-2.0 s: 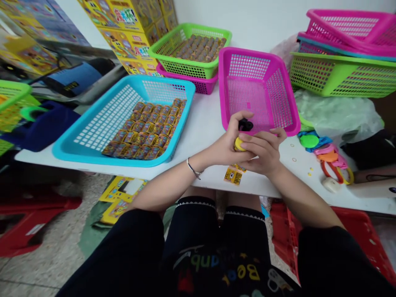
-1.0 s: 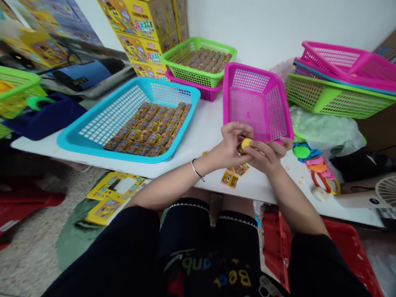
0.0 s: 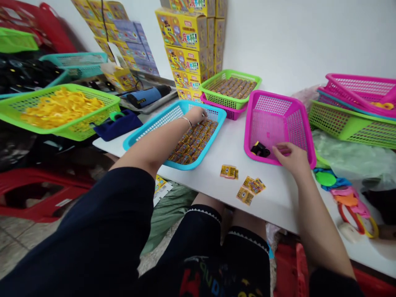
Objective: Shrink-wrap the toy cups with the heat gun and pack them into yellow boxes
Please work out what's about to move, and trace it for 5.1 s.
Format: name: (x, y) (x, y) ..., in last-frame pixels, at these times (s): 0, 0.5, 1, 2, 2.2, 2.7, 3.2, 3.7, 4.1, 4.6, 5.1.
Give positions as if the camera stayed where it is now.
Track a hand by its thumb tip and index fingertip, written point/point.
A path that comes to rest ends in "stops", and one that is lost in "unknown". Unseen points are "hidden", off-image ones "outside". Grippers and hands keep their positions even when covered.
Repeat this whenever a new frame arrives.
black toy cup with yellow lid: (264, 152) (264, 152) (273, 149) (291, 152) (294, 154) (291, 155) (291, 154) (289, 153) (279, 153) (272, 159) (270, 161)
yellow printed shrink sleeve: (257, 185) (257, 185) (259, 185) (274, 158) (270, 158) (266, 158) (264, 156) (266, 153) (265, 152) (262, 159) (259, 162)
left hand: (207, 121)/(206, 120) (225, 119)/(222, 120) (256, 186)/(262, 186) (271, 159)/(269, 144) (274, 164)/(266, 137) (275, 169)/(264, 136) (272, 168)/(262, 138) (269, 162)/(270, 137) (270, 162)/(262, 132) (274, 168)/(266, 144) (271, 174)/(270, 146)
right hand: (273, 149)/(276, 147) (259, 152)/(267, 155) (262, 146)/(264, 144) (291, 146)/(290, 152) (285, 153)/(290, 155) (278, 158)/(287, 162) (279, 152)/(286, 163) (270, 157)/(281, 165) (262, 161)/(275, 150) (261, 167)/(264, 154) (255, 172)/(256, 163)

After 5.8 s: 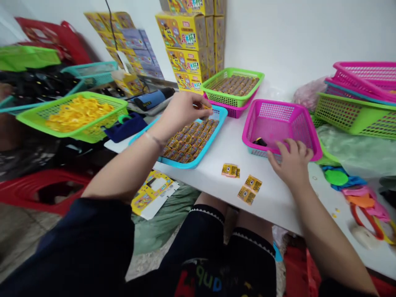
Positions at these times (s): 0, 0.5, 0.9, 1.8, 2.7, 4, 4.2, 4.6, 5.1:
black toy cup with yellow lid: (205, 107) (198, 117) hidden hidden hidden hidden hidden hidden hidden
black toy cup with yellow lid: (260, 144) (260, 144) (260, 141) (292, 144) (286, 151) (272, 154) (271, 156) (267, 155) (262, 152)
yellow printed shrink sleeve: hidden hidden hidden (261, 174) (270, 154) (259, 154) (261, 157) (263, 156) (259, 152)
left hand: (213, 114)/(209, 112) (205, 119)/(200, 119) (231, 142)/(231, 143) (257, 174)/(257, 172) (266, 149)/(261, 157) (272, 167)/(263, 150) (270, 171)/(267, 155) (271, 171)/(275, 150) (268, 159)/(263, 130)
right hand: (270, 152)/(275, 144) (272, 151)/(274, 150) (266, 143)/(260, 137) (286, 147)/(291, 138) (294, 151)/(301, 156) (276, 153)/(285, 160) (275, 155)/(285, 163) (272, 154)/(284, 163) (266, 155)/(269, 161)

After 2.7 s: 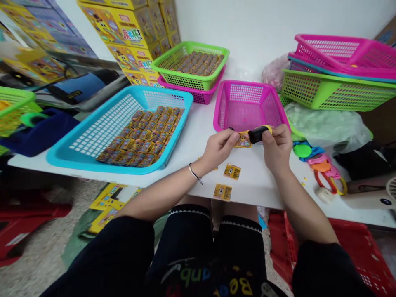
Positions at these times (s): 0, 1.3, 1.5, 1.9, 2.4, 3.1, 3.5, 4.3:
black toy cup with yellow lid: (259, 134) (246, 139) (245, 141) (240, 141) (235, 138) (238, 142) (237, 144) (234, 146)
yellow printed shrink sleeve: (243, 140) (232, 142) (235, 145) (237, 143) (232, 140) (236, 143) (236, 146) (233, 147)
left hand: (238, 135)/(235, 144) (247, 154)/(236, 136) (246, 158)/(241, 141) (247, 157)/(248, 135) (243, 145)/(233, 114) (248, 151)/(238, 118) (250, 151)/(243, 123) (247, 155)/(240, 126)
right hand: (266, 133)/(273, 137) (249, 138)/(259, 143) (248, 141)/(259, 146) (245, 140)/(258, 147) (240, 142)/(244, 147) (241, 145)/(247, 139) (235, 157)/(235, 140) (233, 158)/(227, 148)

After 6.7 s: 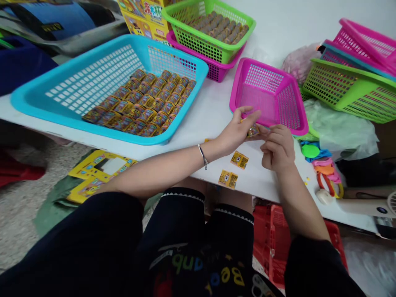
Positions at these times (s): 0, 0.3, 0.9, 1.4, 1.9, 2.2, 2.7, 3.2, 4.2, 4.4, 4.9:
black toy cup with yellow lid: (252, 131) (254, 130) (252, 132) (253, 130) (247, 126) (165, 35) hidden hidden hidden hidden hidden
black toy cup with yellow lid: hidden hidden hidden hidden hidden (246, 114) (246, 114) (249, 111) (318, 122) (311, 124) (296, 139)
yellow printed shrink sleeve: (228, 179) (228, 179) (228, 179) (228, 179) (228, 179) (228, 179) (228, 179) (230, 181) (271, 126) (264, 140) (267, 143)
left hand: (261, 113)/(256, 109) (271, 134)/(259, 110) (261, 141)/(256, 111) (266, 136)/(256, 108) (260, 134)/(249, 116) (182, 70)/(167, 43) unknown
right hand: (262, 148)/(257, 144) (251, 143)/(254, 121) (246, 145)/(246, 133) (249, 138)/(251, 128) (255, 135)/(271, 115) (259, 131)/(264, 122) (274, 115)/(269, 110) (246, 117)/(244, 112) (316, 125)/(313, 114) (317, 124)/(303, 117) (303, 138)/(285, 128)

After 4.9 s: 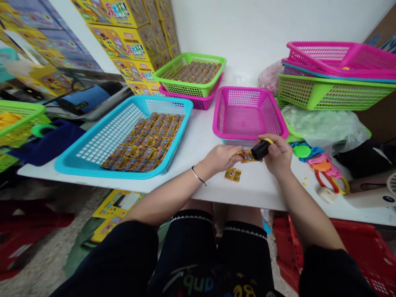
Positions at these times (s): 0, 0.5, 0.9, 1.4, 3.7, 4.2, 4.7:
black toy cup with yellow lid: (260, 149) (255, 148) (247, 151) (241, 145) (141, 112) hidden hidden
yellow printed shrink sleeve: (247, 155) (246, 151) (242, 151) (240, 147) hidden hidden hidden
left hand: (242, 160)/(239, 158) (250, 155)/(250, 150) (251, 159)/(254, 148) (251, 151)/(246, 146) (154, 103)/(150, 102) unknown
right hand: (270, 146)/(258, 139) (254, 154)/(253, 141) (250, 161)/(247, 144) (240, 159)/(241, 141) (253, 145)/(252, 147) (251, 148)/(246, 148) (229, 190)/(231, 169)

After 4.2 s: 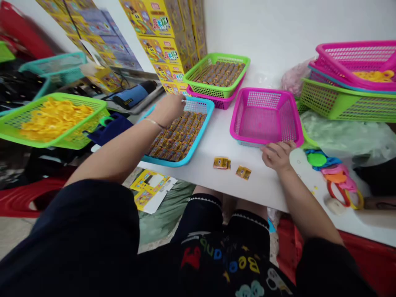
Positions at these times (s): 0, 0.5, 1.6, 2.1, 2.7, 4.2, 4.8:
yellow printed shrink sleeve: (243, 172) (241, 173) (235, 175) (238, 175) (266, 177) hidden hidden
stack of yellow shrink sleeves: (222, 163) (226, 163) (233, 175) (237, 174) (266, 177) (306, 182) (306, 182)
right hand: (263, 151)/(258, 150) (238, 186)/(241, 167) (238, 179)/(231, 170) (239, 187)/(234, 163) (299, 220)/(294, 211) (224, 198)/(222, 182) (227, 192)/(221, 178)

